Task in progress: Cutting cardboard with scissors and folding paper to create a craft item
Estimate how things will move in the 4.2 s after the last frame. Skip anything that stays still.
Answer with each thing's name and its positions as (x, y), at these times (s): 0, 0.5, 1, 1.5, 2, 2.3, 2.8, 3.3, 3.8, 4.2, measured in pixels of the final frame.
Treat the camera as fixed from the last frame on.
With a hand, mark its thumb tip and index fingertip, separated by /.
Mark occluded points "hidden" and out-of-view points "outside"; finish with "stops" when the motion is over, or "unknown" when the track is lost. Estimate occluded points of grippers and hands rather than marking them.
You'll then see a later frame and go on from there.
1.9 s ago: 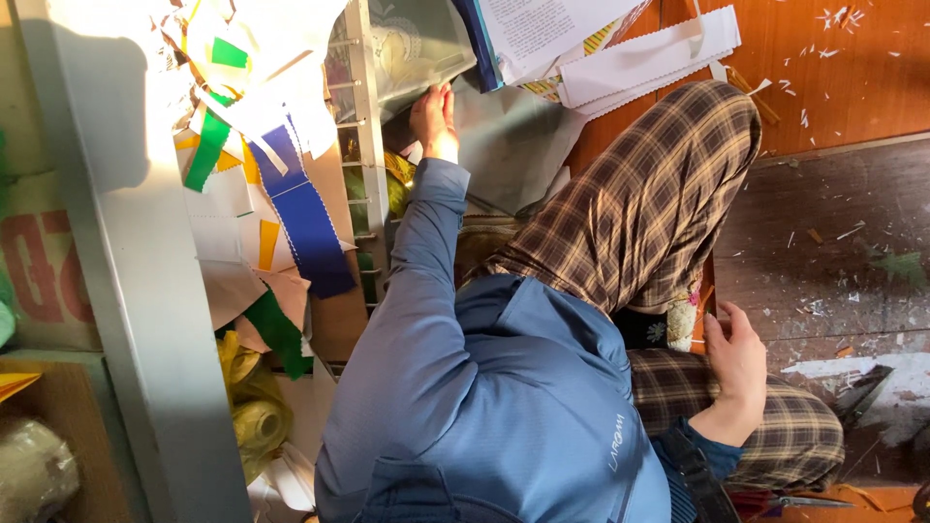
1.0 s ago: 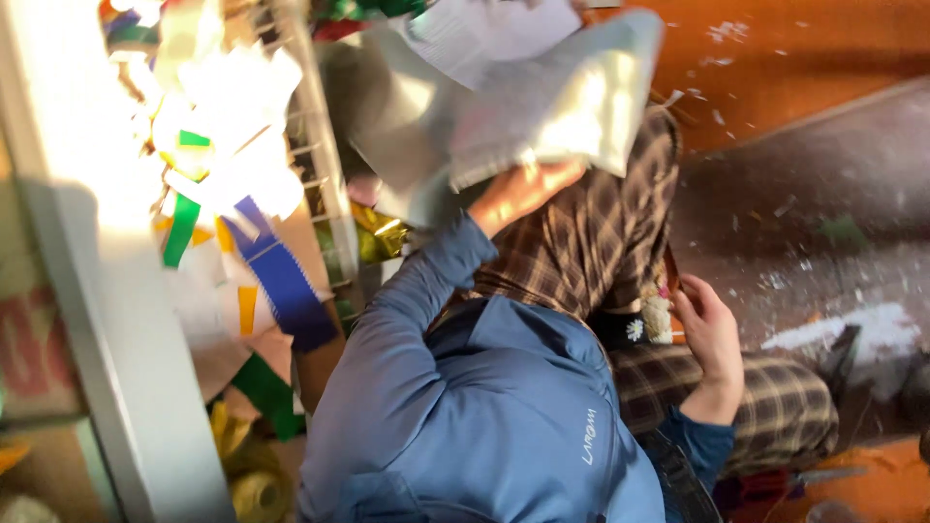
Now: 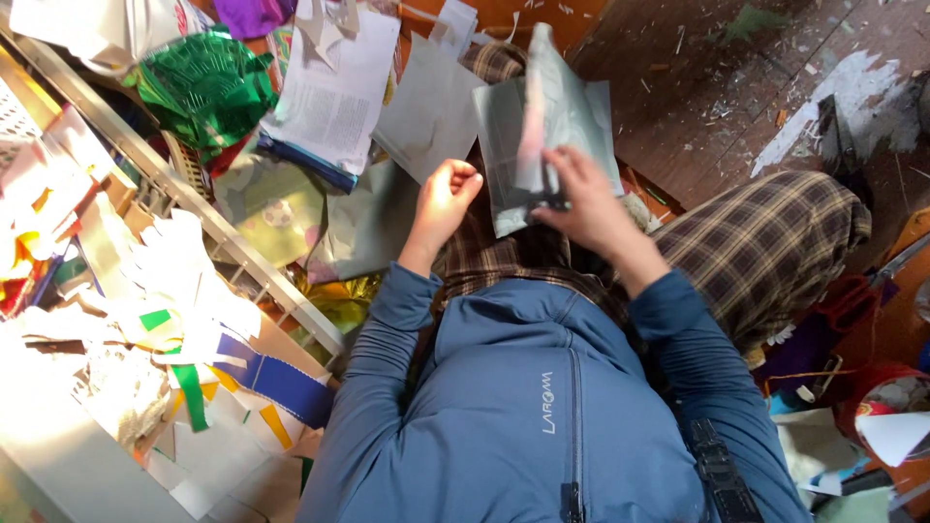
grey-green patterned paper sheets: (549, 138) (553, 137) (555, 144) (559, 151) (575, 212) (578, 221) (586, 226) (586, 238) (580, 236) (577, 236)
plain pale grey paper sheet: (432, 112) (432, 112) (432, 112) (432, 112) (432, 112) (432, 112) (533, 113) (536, 114) (523, 123) (499, 124)
left hand: (481, 181)/(472, 173) (490, 167)/(474, 140) (493, 155)/(498, 143) (497, 164)/(490, 138) (522, 192)/(545, 166) (520, 183)/(541, 174) (531, 191)/(539, 170) (531, 196)/(535, 159) (525, 189)/(521, 139) (468, 157)/(478, 146)
right hand: (536, 210)/(546, 148) (516, 212)/(525, 150) (530, 188)/(514, 161) (530, 227)/(514, 196) (572, 160)/(572, 94) (570, 177)/(574, 140) (593, 187)/(589, 172) (598, 199)/(587, 179) (603, 204)/(586, 160) (603, 197)/(600, 190)

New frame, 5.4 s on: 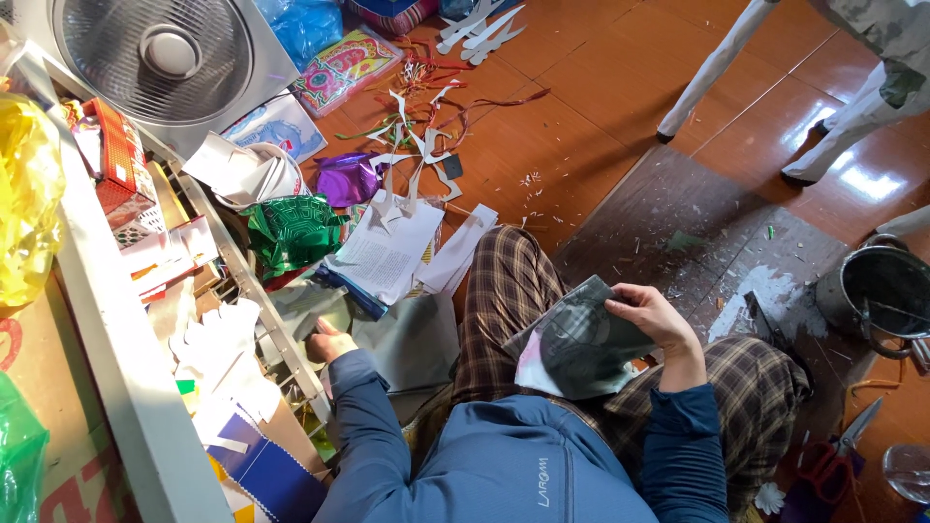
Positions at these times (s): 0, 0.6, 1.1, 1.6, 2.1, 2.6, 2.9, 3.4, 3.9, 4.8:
grey-green patterned paper sheets: (578, 344) (576, 341) (575, 338) (548, 328) (537, 327) (532, 337) (542, 337) (551, 337) (544, 340) (543, 346)
left hand: (314, 305)/(318, 326) (317, 354)/(322, 348) (384, 306)/(386, 307) (530, 304)/(542, 279) (517, 287)/(514, 270) (519, 301)/(519, 283) (532, 292)/(525, 285) (527, 286)/(527, 282) (534, 292)/(535, 289) (538, 297)/(541, 287)
right hand: (599, 307)/(596, 303) (599, 305)/(596, 302) (596, 299)/(595, 295) (559, 288)/(553, 279) (557, 281)/(556, 259) (550, 291)/(547, 274) (541, 297)/(545, 286) (551, 286)/(553, 281) (546, 294)/(544, 277) (553, 297)/(544, 289)

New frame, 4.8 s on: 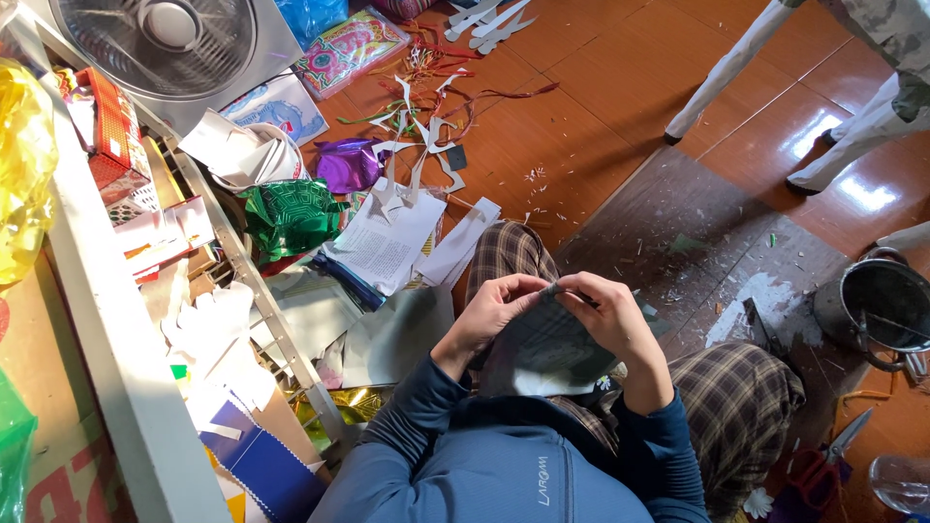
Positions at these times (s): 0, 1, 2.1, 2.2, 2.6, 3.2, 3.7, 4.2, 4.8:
grey-green patterned paper sheets: (549, 346) (550, 343) (576, 335) (579, 334) (600, 330) (615, 314) (584, 320) (579, 317) (598, 312)
left hand: (546, 296)/(549, 286) (545, 295)/(545, 285) (546, 305)/(544, 293) (546, 300)/(547, 293) (535, 303)/(547, 293) (536, 295)/(544, 287) (513, 274)/(516, 276) (499, 261)/(510, 259) (549, 300)/(548, 299)
right hand: (561, 297)/(553, 288) (563, 292)/(562, 291) (589, 276)/(594, 282) (597, 273)/(604, 279) (618, 269)/(625, 274) (653, 255)/(655, 260) (649, 258)/(650, 265) (645, 255)/(648, 264) (698, 253)/(690, 264)

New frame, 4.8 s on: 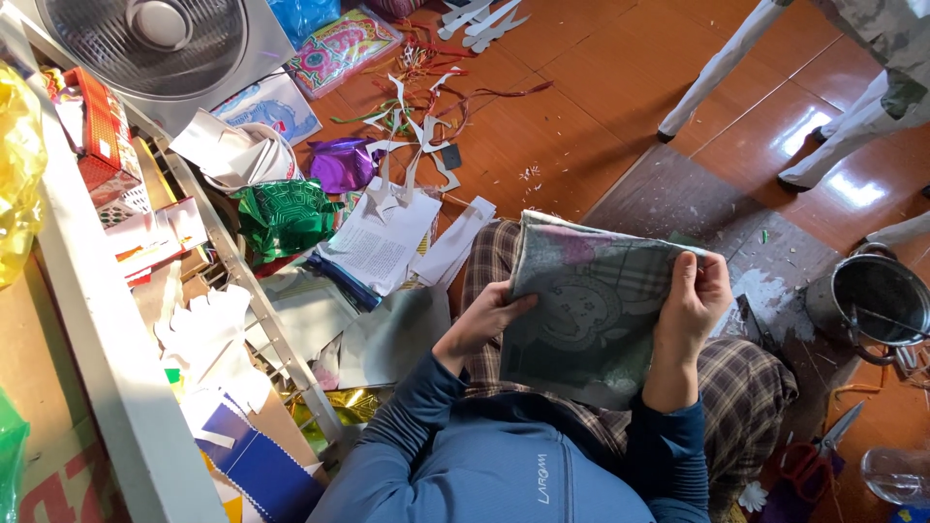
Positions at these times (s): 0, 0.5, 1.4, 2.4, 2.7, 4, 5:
grey-green patterned paper sheets: (593, 309) (603, 303) (606, 306) (602, 345) (597, 360) (603, 322) (619, 303)
left hand: (544, 298)/(544, 297) (530, 306)/(540, 289) (540, 295)/(544, 265) (556, 307)/(558, 317) (553, 325)/(543, 333) (566, 302)/(552, 306) (564, 301)/(564, 305)
right hand: (692, 250)/(684, 262) (708, 249)/(698, 262) (698, 246)/(690, 261) (654, 348)/(653, 352) (647, 372)/(647, 379) (623, 364)/(626, 372) (644, 351)/(648, 344)

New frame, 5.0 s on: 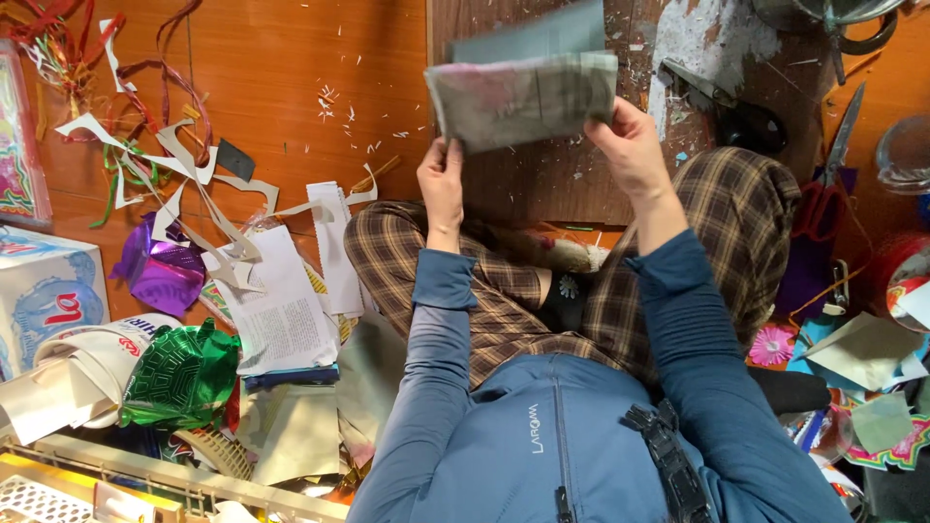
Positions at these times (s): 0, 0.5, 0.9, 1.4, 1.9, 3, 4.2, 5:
grey-green patterned paper sheets: (520, 87) (529, 131) (529, 138) (517, 118) (517, 121) (539, 137) (530, 135) (538, 135)
left hand: (460, 141)/(465, 139) (475, 158)/(468, 161) (470, 164)/(465, 166) (440, 161)/(451, 152) (441, 159)/(452, 150) (476, 144)/(476, 154) (479, 148)/(465, 143) (534, 166)/(527, 129)
right hand: (582, 122)/(581, 110) (566, 115)/(566, 104) (609, 76)/(562, 96) (573, 108)/(563, 73) (587, 103)/(574, 85) (633, 88)/(612, 76) (538, 107)/(541, 100) (534, 108)/(533, 99)

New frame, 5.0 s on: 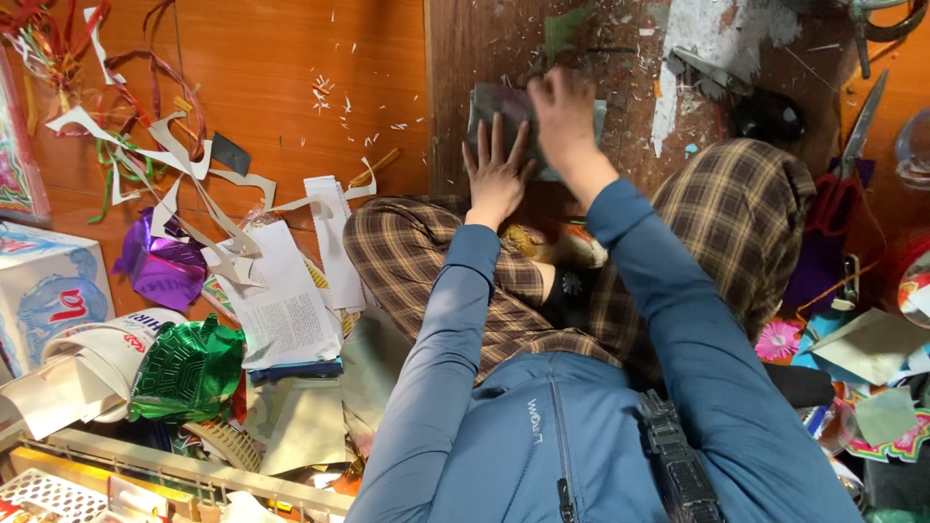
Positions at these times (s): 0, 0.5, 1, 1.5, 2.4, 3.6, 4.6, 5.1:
grey-green patterned paper sheets: (535, 128) (550, 132) (565, 153) (541, 237) (531, 253) (522, 258) (516, 304) (497, 266)
left hand: (531, 160)/(523, 121) (510, 150)/(492, 120) (550, 170)/(535, 152) (484, 228)/(501, 222) (486, 278)/(494, 257) (481, 283)/(502, 264) (481, 300)/(487, 286) (431, 257)/(429, 262)
right hand: (531, 101)/(529, 91) (571, 185)/(581, 164) (570, 193)/(589, 174) (528, 238)/(523, 224) (528, 281)/(518, 296) (521, 256)/(531, 242) (530, 282)/(527, 268) (551, 245)/(550, 223)

